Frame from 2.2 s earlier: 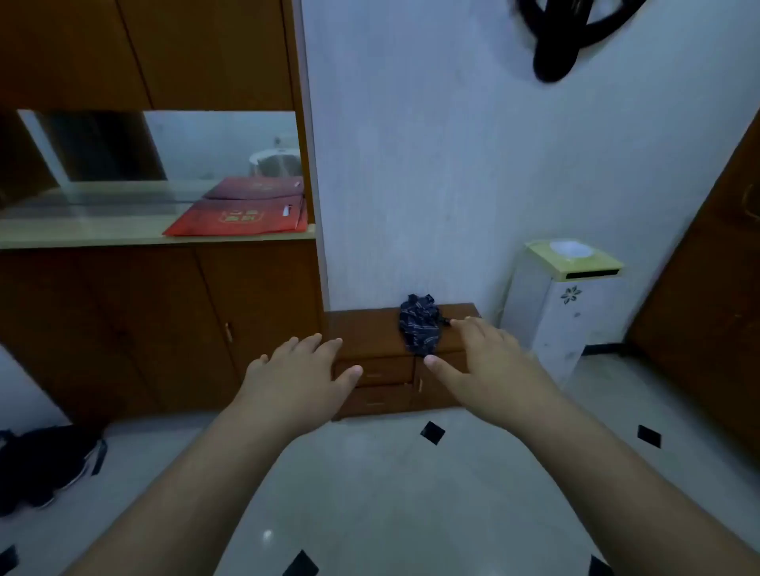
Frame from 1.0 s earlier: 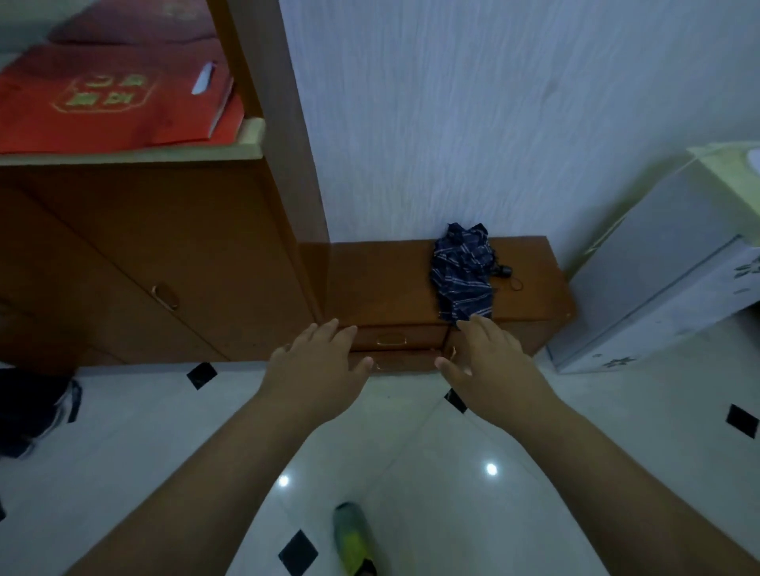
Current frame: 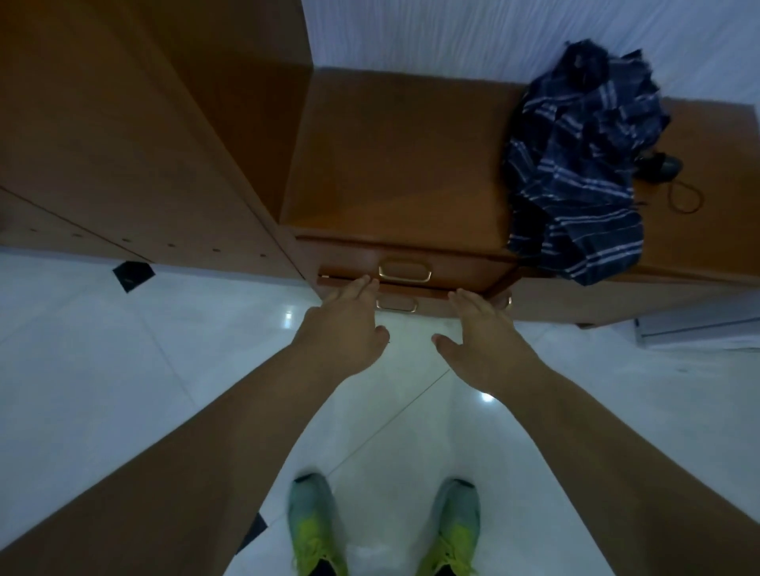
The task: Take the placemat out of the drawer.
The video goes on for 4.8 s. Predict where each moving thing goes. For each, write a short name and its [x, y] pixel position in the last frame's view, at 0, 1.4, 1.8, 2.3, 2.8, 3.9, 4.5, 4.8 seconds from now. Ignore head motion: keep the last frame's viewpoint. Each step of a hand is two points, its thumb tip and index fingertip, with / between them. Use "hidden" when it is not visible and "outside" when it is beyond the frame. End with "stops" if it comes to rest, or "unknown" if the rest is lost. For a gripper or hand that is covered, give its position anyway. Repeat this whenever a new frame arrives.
wooden drawer with metal handle: [404, 264] [402, 311] [399, 322] stops
blue floral placemat stack: hidden [399, 286] [399, 286] [399, 286] [401, 282] [402, 273] [402, 313] [399, 346]
left hand: [383, 323]/[375, 273] [383, 361]/[386, 343] [347, 356]/[354, 321] [357, 329]/[342, 313] [359, 298]/[341, 307] [340, 278]/[338, 266] [332, 347]/[341, 308] [323, 391]/[331, 331]
right hand: [435, 333]/[454, 289] [414, 358]/[410, 334] [441, 351]/[438, 328] [440, 336]/[452, 318] [439, 302]/[456, 311] [474, 297]/[474, 300] [478, 342]/[485, 327] [478, 383]/[469, 341]

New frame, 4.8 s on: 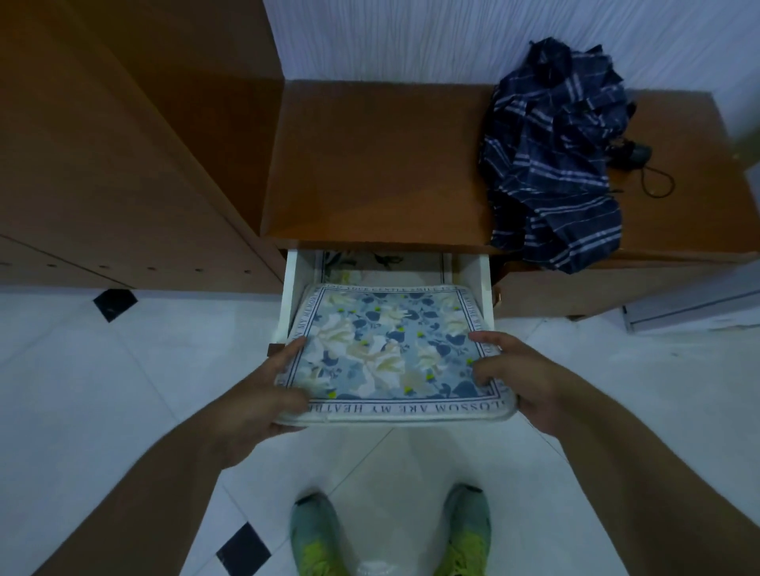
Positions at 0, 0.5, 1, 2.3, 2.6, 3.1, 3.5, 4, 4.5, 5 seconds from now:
blue floral placemat stack: [389, 350] [393, 365] [390, 369] hidden hidden hidden hidden hidden hidden hidden
left hand: [312, 405]/[318, 341] [321, 380]/[335, 344] [317, 383]/[303, 324] unknown
right hand: [475, 383]/[463, 340] [466, 379]/[457, 325] [466, 376]/[472, 321] unknown

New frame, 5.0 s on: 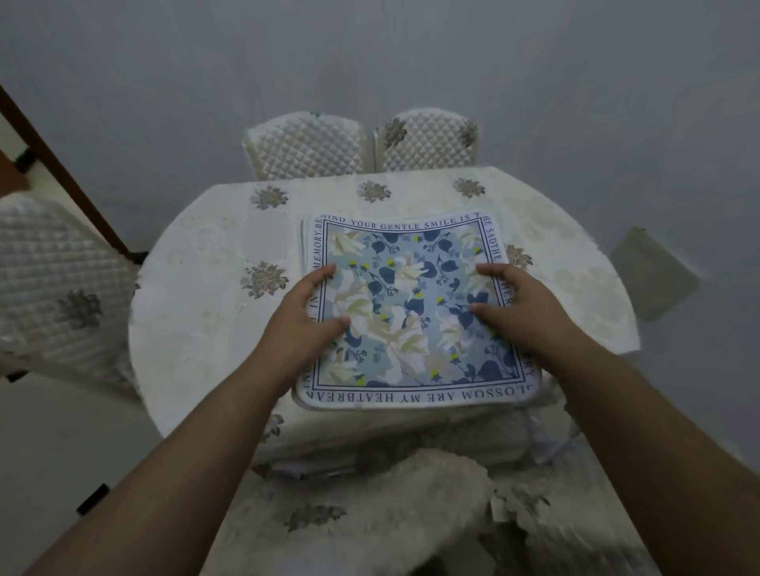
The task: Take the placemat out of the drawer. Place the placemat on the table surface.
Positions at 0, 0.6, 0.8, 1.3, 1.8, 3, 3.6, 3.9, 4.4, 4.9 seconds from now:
blue floral placemat stack: [412, 309] [424, 215] [417, 216] [406, 238] [407, 238] [481, 290] hidden hidden hidden hidden
left hand: [347, 317]/[336, 264] [382, 233]/[360, 203] [382, 233]/[362, 209] [374, 247]/[356, 229] [391, 258]/[371, 243] outside unknown
right hand: [472, 303]/[478, 266] [455, 217]/[458, 196] [450, 213]/[448, 196] [435, 237]/[438, 225] [423, 247]/[438, 229] outside unknown

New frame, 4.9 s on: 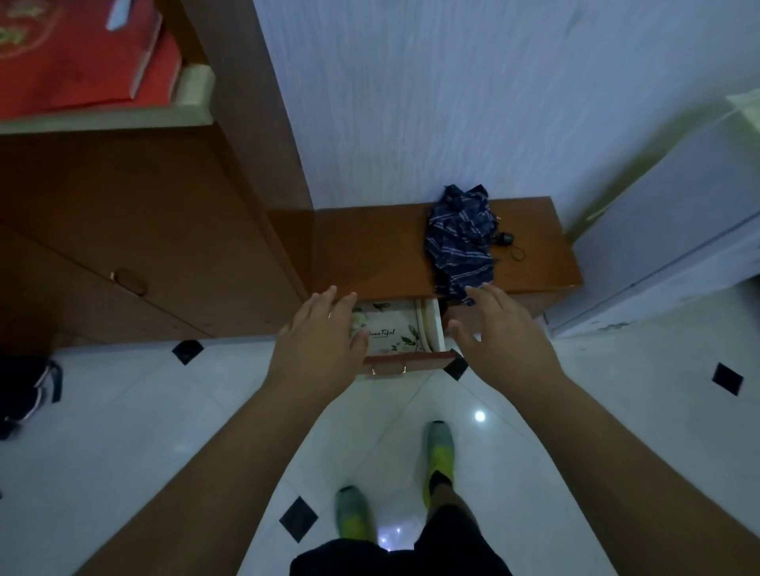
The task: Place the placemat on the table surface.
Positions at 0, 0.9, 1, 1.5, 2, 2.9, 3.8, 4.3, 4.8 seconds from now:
white "Beautiful" floral placemat: [387, 328] [381, 324] [382, 327] [380, 331] [383, 327] [389, 356] [391, 317] [420, 200] [390, 118]
left hand: [364, 323]/[353, 286] [370, 335]/[358, 328] [365, 344]/[355, 337] [360, 348]/[353, 348] [362, 340]/[353, 338] [355, 353]/[354, 352] [347, 318]/[339, 285] [354, 218]/[342, 154] [296, 151]/[253, 34]
right hand: [455, 322]/[472, 285] [402, 326]/[411, 319] [402, 332]/[414, 331] [415, 348]/[420, 344] [416, 334]/[412, 331] [423, 355]/[428, 347] [441, 332]/[426, 303] [488, 206]/[493, 169] [483, 114]/[484, 42]

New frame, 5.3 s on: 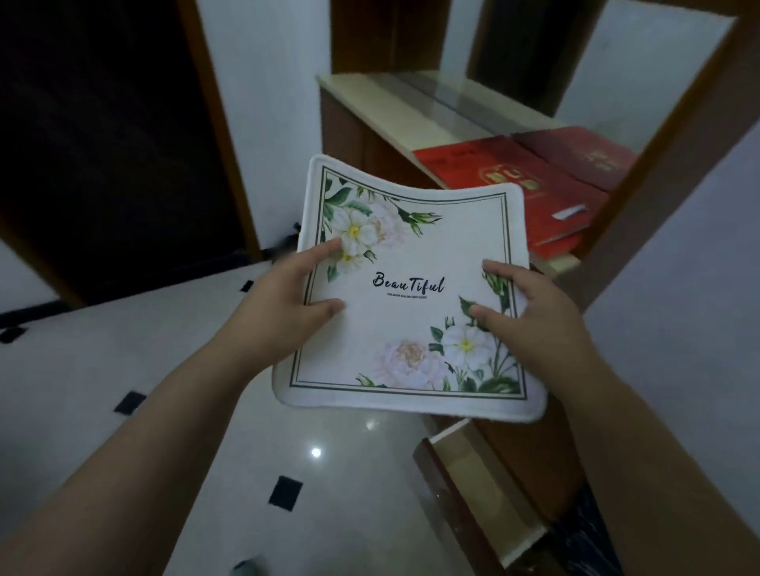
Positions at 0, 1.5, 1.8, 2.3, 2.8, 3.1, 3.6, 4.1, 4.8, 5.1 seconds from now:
white "Beautiful" floral placemat: [410, 290] outside outside outside outside outside outside outside outside outside
left hand: [344, 298]/[341, 237] outside unknown
right hand: [473, 311]/[484, 263] outside outside outside outside outside outside outside outside outside

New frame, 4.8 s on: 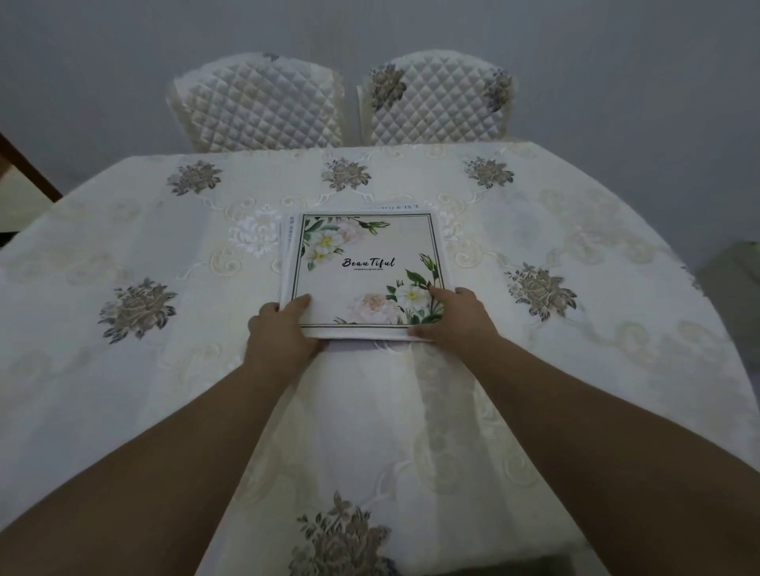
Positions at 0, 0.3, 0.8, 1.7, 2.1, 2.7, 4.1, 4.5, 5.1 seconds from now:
white "Beautiful" floral placemat: [368, 270] [367, 271] [353, 268] [353, 268] [353, 268] [353, 268] [355, 282] [356, 285] [383, 278]
left hand: [328, 342]/[304, 298] [338, 347]/[295, 303] [550, 354]/[503, 292] outside outside outside/[718, 159] [449, 281]/[425, 310] [440, 285]/[421, 290] [464, 272]/[425, 278]
right hand: [406, 331]/[432, 284] [415, 342]/[435, 295] [659, 359]/[662, 309] outside outside outside/[743, 86] [437, 230]/[407, 220] [419, 216]/[404, 215] [440, 195]/[413, 206]

